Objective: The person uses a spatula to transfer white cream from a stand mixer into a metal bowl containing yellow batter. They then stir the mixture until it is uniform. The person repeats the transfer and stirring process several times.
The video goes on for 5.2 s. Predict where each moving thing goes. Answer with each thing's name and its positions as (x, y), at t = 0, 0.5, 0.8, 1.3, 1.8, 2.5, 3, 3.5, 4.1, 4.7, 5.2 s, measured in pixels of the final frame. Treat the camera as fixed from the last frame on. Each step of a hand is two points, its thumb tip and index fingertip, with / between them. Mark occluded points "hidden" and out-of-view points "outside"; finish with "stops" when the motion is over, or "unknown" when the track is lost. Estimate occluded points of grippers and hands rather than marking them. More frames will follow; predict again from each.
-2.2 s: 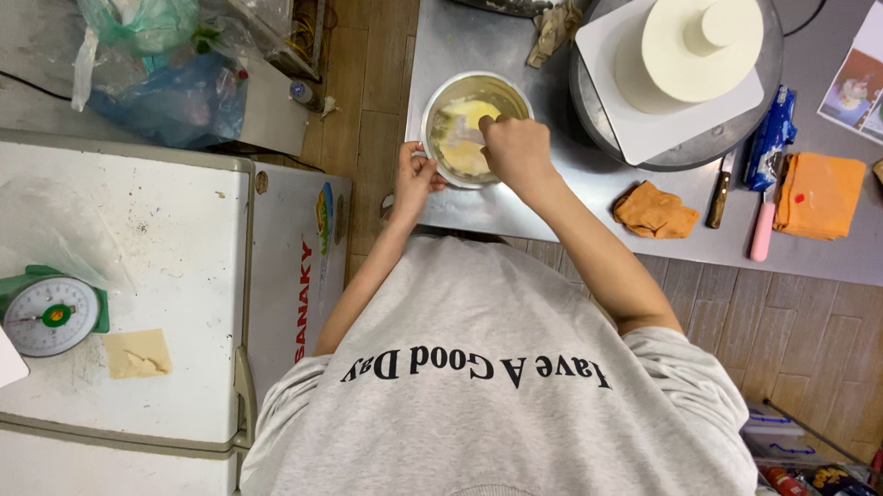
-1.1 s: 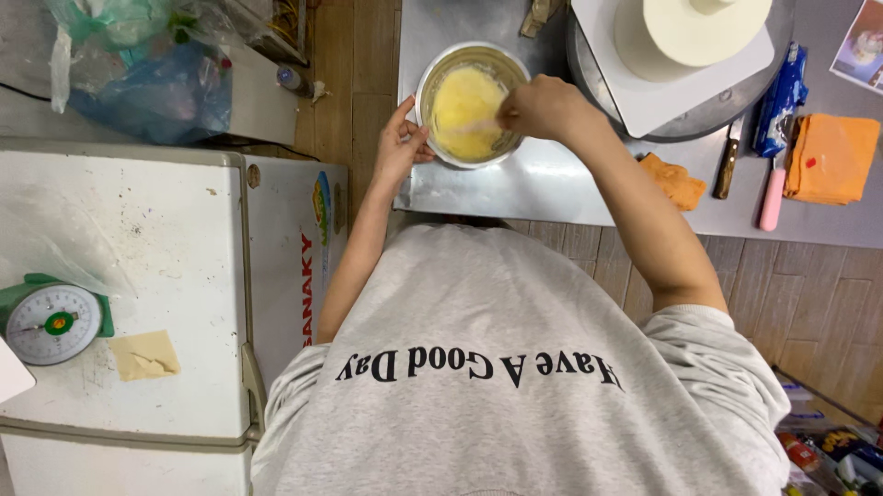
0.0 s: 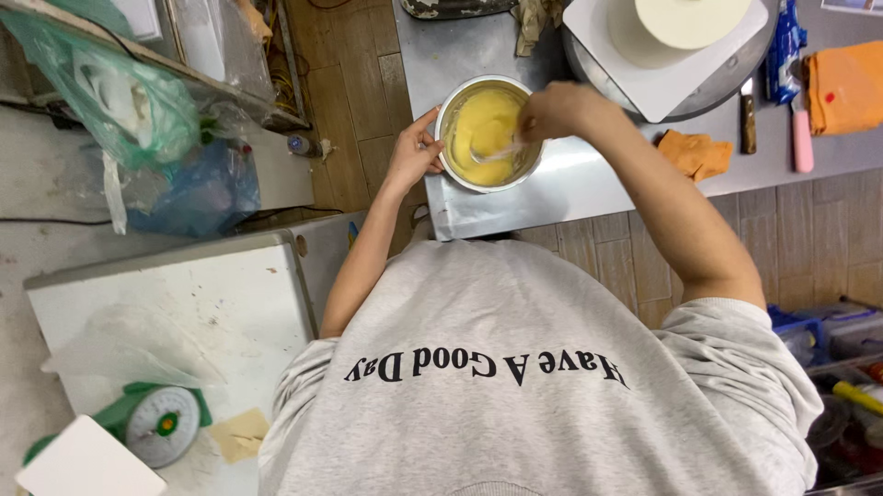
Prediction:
small metal bowl of yellow batter: (488, 134) (460, 123) (457, 123) (441, 120) (426, 127) (436, 103) (432, 106) (429, 107) stops
white plastic spatula: (502, 153) (512, 163) (501, 146) (477, 118) (473, 97) (470, 115) (507, 120) (485, 98) (486, 126) (473, 100) (476, 104)
left hand: (444, 144)/(439, 108) (428, 125)/(427, 90) (424, 131)/(424, 97) (423, 90)/(427, 70) (425, 95)/(437, 75) (421, 90)/(426, 65) (420, 91)/(427, 66) (419, 93)/(425, 67) (413, 84)/(418, 58) stops
right hand: (520, 139)/(521, 129) (535, 163)/(530, 167) (513, 167)/(508, 163) (485, 147)/(488, 138) (505, 116)/(491, 106) (490, 137)/(490, 127) (525, 137)/(520, 134) (523, 129)/(507, 110) (499, 140)/(497, 131) (482, 129)/(480, 121) (478, 127)/(477, 120)

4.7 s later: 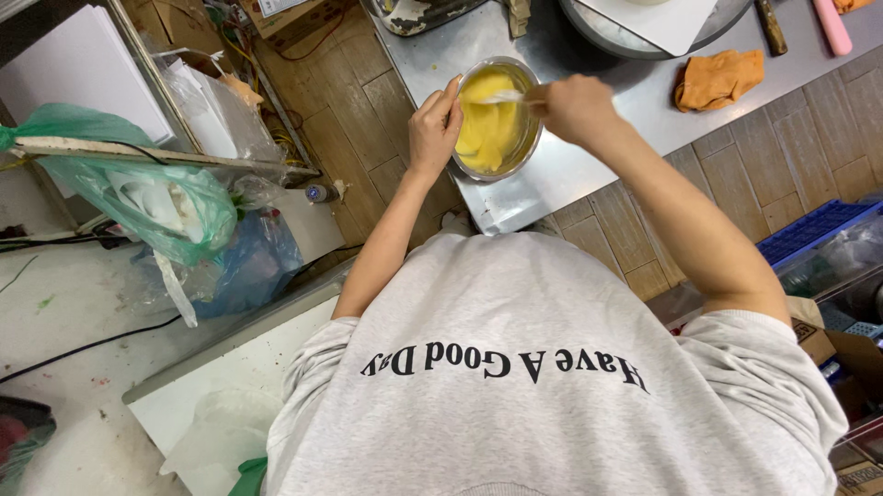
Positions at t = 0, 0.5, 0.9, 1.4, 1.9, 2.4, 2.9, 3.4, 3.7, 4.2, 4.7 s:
small metal bowl of yellow batter: (495, 118) (497, 122) (500, 121) (483, 99) (501, 102) (496, 109) (539, 122) (563, 102) stops
white plastic spatula: (513, 98) (517, 100) (498, 102) (556, 130) (565, 130) (600, 122) (629, 1) outside outside outside (526, 11)
left hand: (457, 98)/(458, 74) (454, 99)/(457, 75) (449, 98)/(452, 75) (423, 92)/(420, 74) (432, 93)/(431, 74) (433, 96)/(433, 76) (474, 129)/(471, 107) (437, 174)/(432, 158) (447, 194)/(444, 180) (441, 199)/(438, 185) (447, 197)/(446, 183)
right hand: (531, 124)/(525, 116) (526, 123)/(521, 116) (534, 111)/(513, 106) (608, 162)/(578, 140) (618, 146)/(605, 130) (645, 126)/(647, 123) (692, 30)/(685, 22) outside outside outside (585, 49)/(552, 16)

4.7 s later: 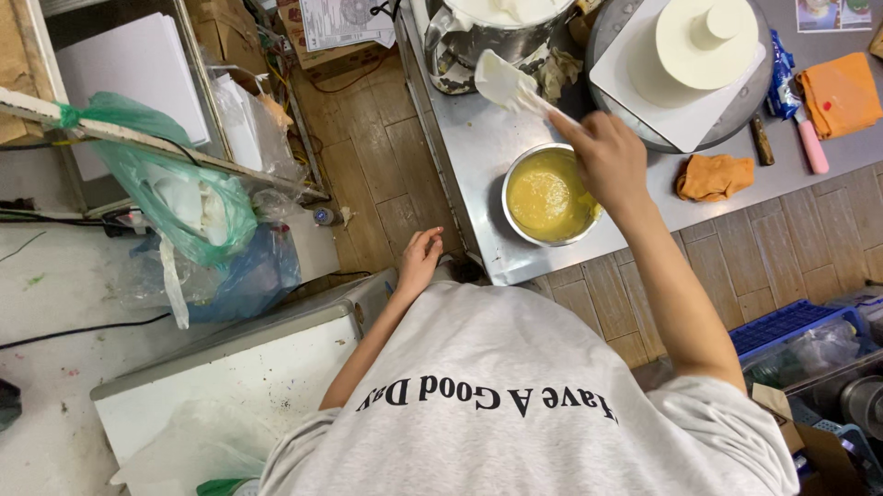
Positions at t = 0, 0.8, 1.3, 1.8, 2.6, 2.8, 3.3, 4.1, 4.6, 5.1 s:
white plastic spatula: (533, 102) (531, 55) (618, 37) (589, 49) (550, 64) (601, 39) (579, 23) (612, 1) (512, 29) (547, 24)
left hand: (438, 242)/(440, 229) (441, 242)/(443, 230) (443, 242)/(445, 231) (441, 246)/(444, 235) (435, 245)/(438, 235) (439, 243)/(443, 232) (480, 242)/(484, 230) (471, 242)/(474, 230) (459, 246)/(462, 234) (457, 245)/(461, 233)
right hand: (579, 142)/(554, 111) (559, 102)/(546, 83) (690, 81)/(673, 60) unknown

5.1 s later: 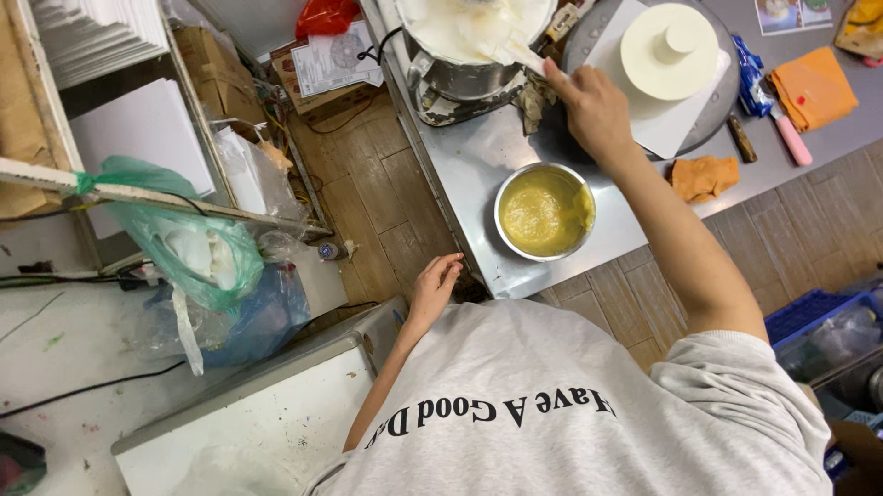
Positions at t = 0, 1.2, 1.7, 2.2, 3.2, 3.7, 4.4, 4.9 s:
small metal bowl of yellow batter: (544, 211) (544, 211) (537, 234) (550, 234) (531, 241) (533, 237) (512, 230) (513, 224)
white plastic spatula: (520, 54) (588, 167) (598, 187) (592, 246) (566, 217) (562, 208) (524, 206) (519, 199)
left hand: (457, 266)/(460, 255) (457, 274)/(461, 262) (481, 233)/(478, 206) (484, 235)/(485, 200) (499, 217)/(504, 193) (492, 209)/(496, 190) (474, 198)/(477, 177) (471, 193)/(473, 175)
right hand: (573, 90)/(543, 61) (640, 186)/(632, 174) (655, 199)/(644, 187) (632, 279)/(628, 262) (599, 236)/(595, 216) (591, 224)/(581, 202) (542, 223)/(541, 212) (533, 220)/(531, 208)

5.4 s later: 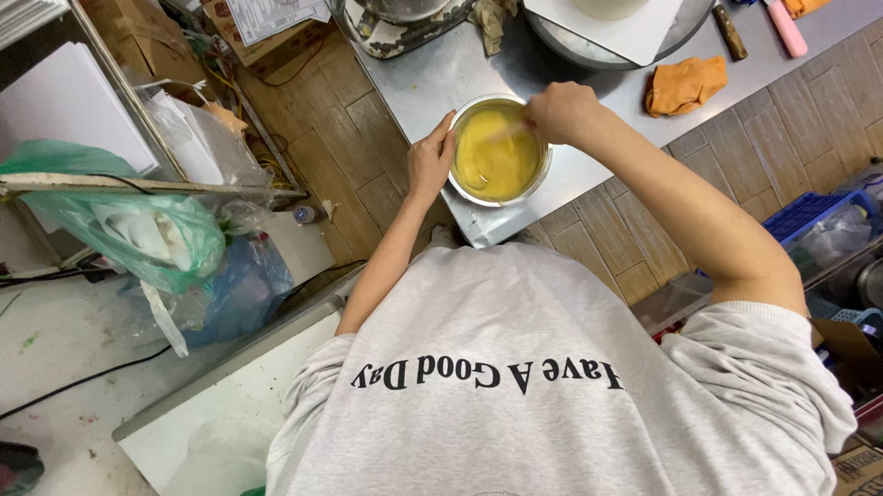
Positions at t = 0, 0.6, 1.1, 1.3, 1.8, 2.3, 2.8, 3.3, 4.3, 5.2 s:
white plastic spatula: (509, 132) (498, 131) (501, 124) (509, 130) (520, 137) (480, 141) (505, 159) (517, 163) (488, 160) (504, 113)
right hand: (526, 140)/(521, 131) (521, 149)/(516, 135) (522, 137)/(519, 124) (523, 129)/(519, 117) (529, 126)/(539, 118) (511, 129)/(499, 125) (525, 159)/(517, 178) (529, 154)/(530, 143) (509, 147)/(515, 139) (510, 133)/(528, 112)

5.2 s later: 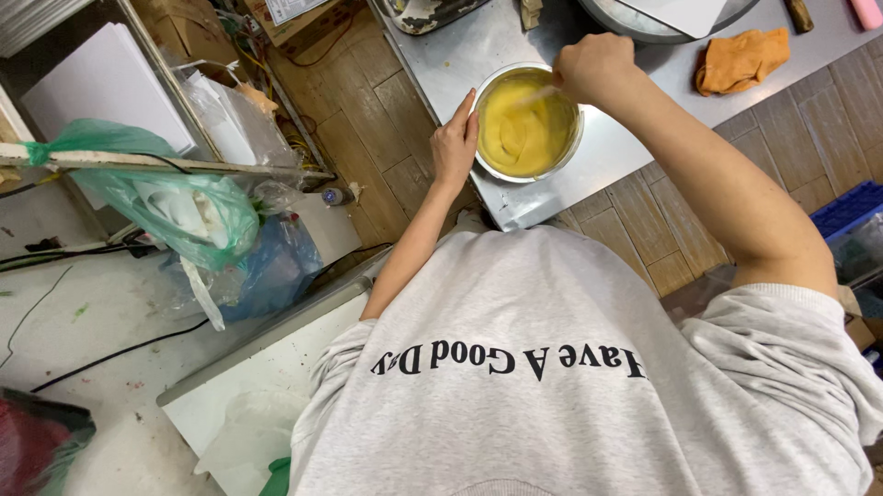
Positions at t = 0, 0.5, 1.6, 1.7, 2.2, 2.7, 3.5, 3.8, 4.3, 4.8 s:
small metal bowl of yellow batter: (526, 123) (526, 125) (509, 108) (509, 110) (515, 113) (524, 108) (537, 113) (532, 112) (541, 126) (541, 125)
white plastic spatula: (538, 94) (544, 112) (596, 137) (611, 141) (583, 106) (679, 78) (602, 100) (635, 105) (604, 107) (687, 101)
left hand: (474, 114)/(471, 89) (476, 112)/(475, 87) (459, 110)/(449, 91) (458, 116)/(449, 97) (467, 124)/(455, 106) (475, 116)/(463, 99) (506, 72)/(512, 55) (507, 65)/(517, 48) (560, 71)/(569, 62) (544, 66)/(544, 59)
right hand: (544, 115)/(563, 92) (548, 120)/(560, 98) (637, 172)/(627, 151) (659, 173)/(647, 152) (627, 114)/(620, 118) (730, 84)/(718, 86) (634, 127)/(625, 98) (677, 127)/(659, 108) (641, 118)/(633, 126) (733, 104)/(724, 112)

